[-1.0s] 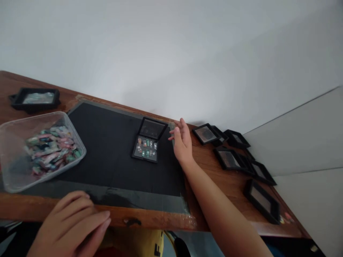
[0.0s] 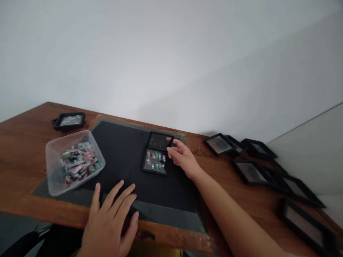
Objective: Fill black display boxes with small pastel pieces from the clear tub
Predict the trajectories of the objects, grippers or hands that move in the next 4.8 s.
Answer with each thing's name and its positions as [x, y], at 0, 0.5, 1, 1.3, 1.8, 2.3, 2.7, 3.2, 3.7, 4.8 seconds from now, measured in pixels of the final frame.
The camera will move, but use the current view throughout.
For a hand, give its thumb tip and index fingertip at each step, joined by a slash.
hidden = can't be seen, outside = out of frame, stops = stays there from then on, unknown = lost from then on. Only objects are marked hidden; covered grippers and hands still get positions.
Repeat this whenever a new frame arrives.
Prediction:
black display box filled with pastel pieces: [155, 161] [152, 167] [152, 169] [153, 171] [152, 172] [154, 170] [145, 201] [143, 211] [145, 202] [143, 202]
left hand: [133, 211]/[137, 197] [132, 212]/[135, 194] [130, 211]/[127, 194] [130, 211]/[127, 190] [131, 211]/[129, 190] [130, 209]/[129, 189] [129, 212]/[125, 183] [134, 224]/[130, 186] [141, 227]/[129, 184] [138, 219]/[124, 180]
right hand: [166, 146]/[166, 140] [168, 155]/[169, 157] [169, 174]/[163, 176] [155, 181]/[166, 177] [155, 186]/[163, 177] [155, 192]/[153, 151] [157, 230]/[140, 173] [155, 241]/[135, 181] [154, 228]/[137, 176] [152, 237]/[139, 174]

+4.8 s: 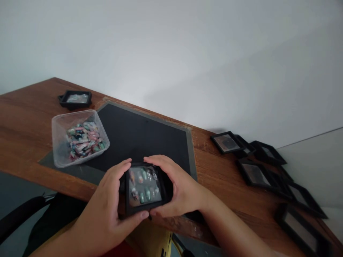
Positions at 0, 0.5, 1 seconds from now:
black display box filled with pastel pieces: [145, 187] [96, 126] [67, 88]
right hand: [151, 220]/[145, 160] [162, 197]/[155, 148] [151, 185]/[150, 155]

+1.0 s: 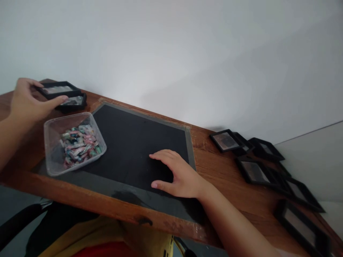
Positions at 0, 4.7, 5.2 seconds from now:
black display box filled with pastel pieces: [59, 90] [77, 101] [77, 101]
empty black display box: [225, 141] [170, 144] [171, 151]
right hand: [150, 188]/[149, 157] [172, 144]/[172, 138] [176, 142]/[169, 142]

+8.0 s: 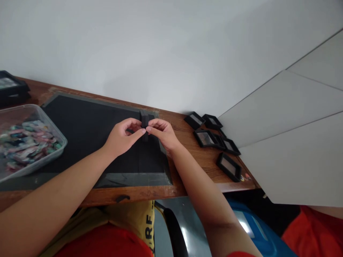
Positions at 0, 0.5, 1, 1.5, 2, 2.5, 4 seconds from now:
left hand: [145, 130]/[142, 128] [143, 128]/[138, 128] [144, 128]/[138, 128] [147, 131]/[139, 132] [141, 129]/[139, 132] [138, 124]/[135, 125] [141, 130]/[134, 127]
right hand: [146, 128]/[147, 125] [145, 130]/[142, 126] [143, 132]/[141, 126] [144, 134]/[143, 124] [142, 132]/[142, 119] [144, 132]/[142, 128] [145, 132]/[148, 131]

